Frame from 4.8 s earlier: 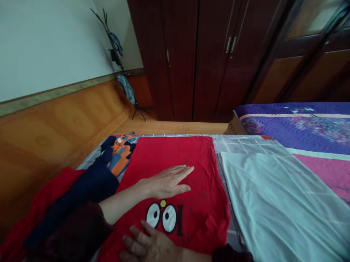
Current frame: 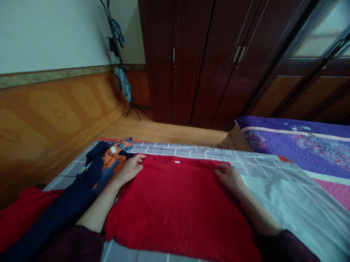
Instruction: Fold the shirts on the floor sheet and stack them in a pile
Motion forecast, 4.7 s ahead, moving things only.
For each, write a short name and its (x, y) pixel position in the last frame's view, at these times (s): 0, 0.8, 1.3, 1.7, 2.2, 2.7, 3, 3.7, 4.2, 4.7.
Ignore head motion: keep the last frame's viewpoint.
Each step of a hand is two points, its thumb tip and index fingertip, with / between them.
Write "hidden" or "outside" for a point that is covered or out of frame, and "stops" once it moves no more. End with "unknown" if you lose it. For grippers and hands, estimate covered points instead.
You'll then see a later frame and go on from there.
red T-shirt with cartoon eyes: (177, 204) (178, 202) (179, 208) (179, 208) (176, 207) (175, 220) stops
left hand: (144, 166)/(148, 158) (156, 173)/(162, 165) (174, 207)/(181, 185) (150, 260)/(167, 224) (96, 250)/(121, 237) (156, 231)/(165, 209) (160, 223)/(161, 195) (160, 223)/(161, 194) (160, 224)/(161, 195) (152, 195)/(152, 176)

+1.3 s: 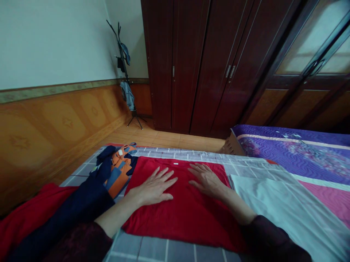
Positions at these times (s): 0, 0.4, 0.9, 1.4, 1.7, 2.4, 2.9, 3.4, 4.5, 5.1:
red T-shirt with cartoon eyes: (178, 200) (178, 200) (174, 200) (173, 212) stops
left hand: (173, 200)/(179, 182) (152, 243)/(166, 212) (107, 233)/(128, 225) (157, 217)/(165, 201) (160, 214)/(161, 191) (161, 214)/(161, 190) (160, 215)/(161, 190) (154, 191)/(154, 175) (147, 183)/(145, 169) (145, 213)/(145, 189)
right hand: (189, 183)/(186, 171) (197, 199)/(191, 179) (246, 247)/(232, 245) (175, 247)/(170, 220) (203, 210)/(210, 190) (181, 189)/(187, 175) (168, 207)/(167, 189) (164, 210)/(165, 191) stops

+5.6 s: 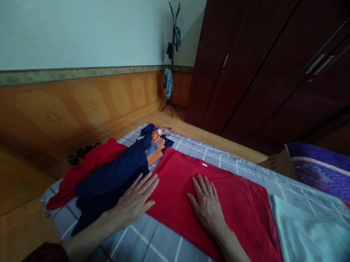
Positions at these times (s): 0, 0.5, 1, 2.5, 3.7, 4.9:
left hand: (151, 196)/(158, 179) (185, 207)/(189, 183) (180, 197)/(188, 183) (180, 199)/(188, 183) (181, 203)/(187, 182) (176, 213)/(186, 190)
right hand: (189, 194)/(193, 178) (190, 194)/(193, 179) (182, 215)/(193, 192) (181, 222)/(190, 197) (196, 185)/(205, 172) outside/(268, 248)

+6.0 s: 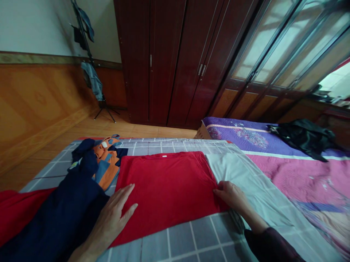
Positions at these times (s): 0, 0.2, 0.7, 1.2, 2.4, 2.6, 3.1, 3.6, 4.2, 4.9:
red T-shirt with cartoon eyes: (167, 191) (168, 190) (166, 190) (142, 188) (143, 192) (146, 191) (145, 192) (156, 211) (157, 210) (155, 206)
left hand: (134, 203)/(135, 185) (134, 203)/(135, 185) (131, 198)/(132, 183) (115, 186)/(119, 180) (123, 190)/(125, 174) (125, 190)/(126, 173) (121, 191)/(114, 177) (123, 208)/(125, 187) (146, 190)/(146, 174) (126, 167)/(129, 168)
right hand: (217, 189)/(218, 191) (216, 188)/(217, 189) (212, 185)/(209, 184) (130, 196)/(126, 186) (176, 213)/(168, 211) (179, 220)/(175, 226) (175, 206)/(172, 194) (192, 221)/(182, 210) (159, 184)/(160, 169) (160, 183)/(162, 168)

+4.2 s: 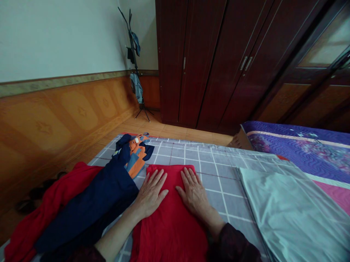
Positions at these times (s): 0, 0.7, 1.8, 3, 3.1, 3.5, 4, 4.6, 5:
left hand: (164, 189)/(166, 174) (150, 163)/(152, 165) (145, 224)/(149, 211) (169, 211)/(160, 180) (171, 212)/(160, 180) (172, 211)/(163, 181) (173, 211)/(164, 182) (171, 212)/(164, 182) (175, 198)/(173, 177)
right hand: (177, 188)/(180, 173) (178, 187)/(182, 172) (169, 199)/(171, 181) (165, 194)/(165, 175) (172, 181)/(175, 166) (156, 186)/(155, 173) (161, 189)/(165, 169) (185, 189)/(195, 173) (177, 206)/(179, 184)

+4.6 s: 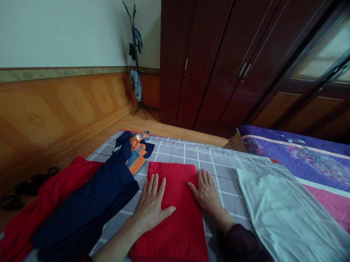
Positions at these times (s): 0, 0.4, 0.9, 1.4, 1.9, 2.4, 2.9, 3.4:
left hand: (172, 208)/(164, 179) (176, 195)/(175, 174) (166, 172)/(162, 160) (169, 178)/(169, 164) (174, 184)/(174, 169) (171, 182)/(172, 168) (158, 209)/(161, 187) (157, 237)/(160, 206)
right hand: (185, 186)/(195, 172) (177, 202)/(180, 182) (177, 202)/(181, 181) (177, 202)/(182, 181) (180, 199)/(184, 179) (181, 196)/(185, 177) (183, 194)/(188, 177) (175, 244)/(175, 208)

